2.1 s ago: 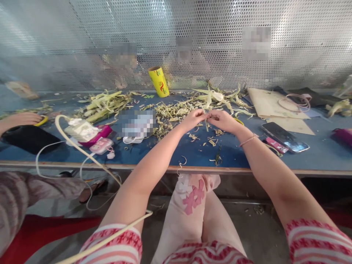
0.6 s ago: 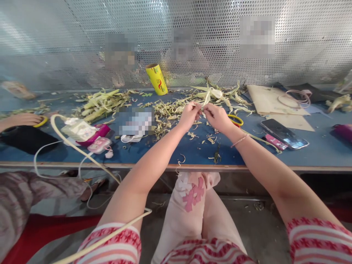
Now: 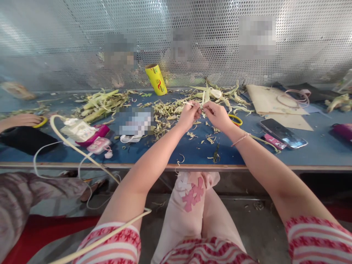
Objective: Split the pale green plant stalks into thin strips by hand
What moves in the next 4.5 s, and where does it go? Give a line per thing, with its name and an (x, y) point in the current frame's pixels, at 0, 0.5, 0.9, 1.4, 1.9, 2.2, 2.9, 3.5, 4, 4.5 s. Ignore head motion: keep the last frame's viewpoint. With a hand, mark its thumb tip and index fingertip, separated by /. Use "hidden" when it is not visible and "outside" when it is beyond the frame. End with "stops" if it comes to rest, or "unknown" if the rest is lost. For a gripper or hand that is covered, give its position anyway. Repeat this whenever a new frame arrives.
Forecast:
pale green plant stalk strip: (200, 107) (200, 107) (202, 106) (203, 112) (202, 120) (201, 115) (203, 114) (212, 112) (209, 115) (206, 112)
left hand: (201, 99)/(198, 106) (200, 97)/(198, 105) (202, 101)/(199, 106) (200, 113)/(200, 109) (198, 118)/(200, 116) (199, 116)/(200, 117) (201, 115)/(201, 116) (202, 102)/(205, 115) (209, 112)/(206, 114) (206, 116)/(205, 114)
right hand: (205, 110)/(204, 112) (205, 109)/(205, 111) (206, 110)/(204, 111) (206, 112)/(205, 114) (207, 117)/(203, 118) (207, 116)/(204, 118) (207, 115)/(204, 117) (214, 97)/(215, 108) (208, 111)/(216, 117) (208, 113)/(206, 112)

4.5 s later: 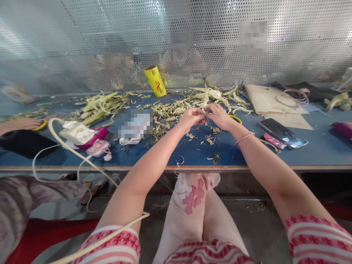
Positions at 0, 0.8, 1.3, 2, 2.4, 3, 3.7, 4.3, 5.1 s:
pale green plant stalk strip: (205, 113) (203, 121) (202, 115) (202, 110) (203, 111) (205, 109) (206, 112) (202, 110) (204, 110)
left hand: (205, 116)/(204, 114) (207, 116)/(207, 115) (201, 110)/(200, 107) (200, 111)/(200, 109) (204, 109)/(204, 112) (203, 108)/(203, 112) (205, 110)/(203, 113) (203, 111)/(198, 114) (204, 114)/(203, 115)
right hand: (207, 114)/(205, 113) (203, 113)/(200, 113) (209, 116)/(200, 114) (205, 111)/(200, 114) (205, 110)/(201, 111) (205, 108)/(203, 109) (209, 107)/(207, 107) (205, 112)/(205, 109) (204, 109)/(205, 109)

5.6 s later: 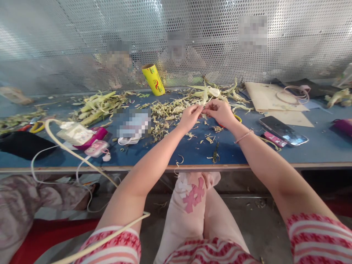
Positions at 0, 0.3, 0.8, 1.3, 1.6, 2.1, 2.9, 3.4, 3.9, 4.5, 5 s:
left hand: (205, 105)/(202, 114) (203, 104)/(200, 114) (202, 108)/(201, 114) (203, 109)/(201, 115) (201, 112)/(200, 116) (202, 108)/(201, 112) (202, 109)/(199, 106) (201, 107)/(200, 107) (202, 109)/(200, 108) (203, 110)/(205, 110) (205, 112)/(208, 110)
right hand: (200, 111)/(207, 110) (202, 107)/(208, 107) (206, 101)/(203, 102) (199, 109)/(203, 110) (197, 112)/(204, 112) (201, 109)/(208, 110) (205, 108)/(211, 108) (205, 109)/(211, 109) (201, 110)/(208, 108) (206, 103)/(208, 104) (207, 104)/(207, 105)

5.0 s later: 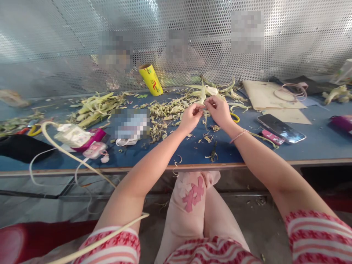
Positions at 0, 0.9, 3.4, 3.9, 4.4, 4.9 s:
pale green plant stalk strip: (205, 108) (196, 105) stops
left hand: (203, 111)/(205, 110) (200, 104)/(198, 106) (198, 99)/(196, 112) (195, 100)/(198, 108) (201, 99)/(197, 111) (200, 102)/(197, 112)
right hand: (205, 104)/(205, 105) (199, 106)/(196, 107) (200, 105)/(201, 109) (197, 107)/(198, 109) (200, 103)/(202, 107) (200, 104)/(202, 109)

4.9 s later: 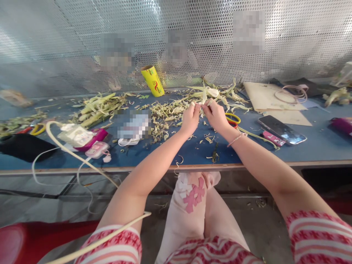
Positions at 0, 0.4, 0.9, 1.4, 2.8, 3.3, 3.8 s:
right hand: (201, 105)/(204, 110) (201, 105)/(202, 109) (203, 103)/(206, 108) (202, 103)/(207, 107) (202, 106)/(206, 113) (200, 110)/(203, 117) (198, 108)/(202, 117)

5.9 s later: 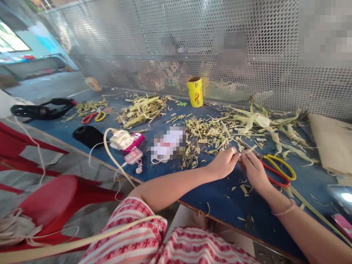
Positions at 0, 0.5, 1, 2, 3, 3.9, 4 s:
pale green plant stalk strip: (243, 153) (238, 153) (237, 152) (235, 149) (240, 152) (241, 155) (242, 156)
left hand: (240, 154)/(235, 160) (236, 154)/(235, 157) (237, 153)/(235, 157) (238, 145)/(231, 153) (241, 152)/(240, 153) (242, 154)/(247, 153) (242, 154)/(247, 152)
right hand: (241, 154)/(239, 160) (238, 156)/(238, 161) (237, 154)/(238, 162) (235, 151)/(236, 155) (243, 149)/(241, 156) (245, 150)/(243, 153) (245, 150)/(243, 153)

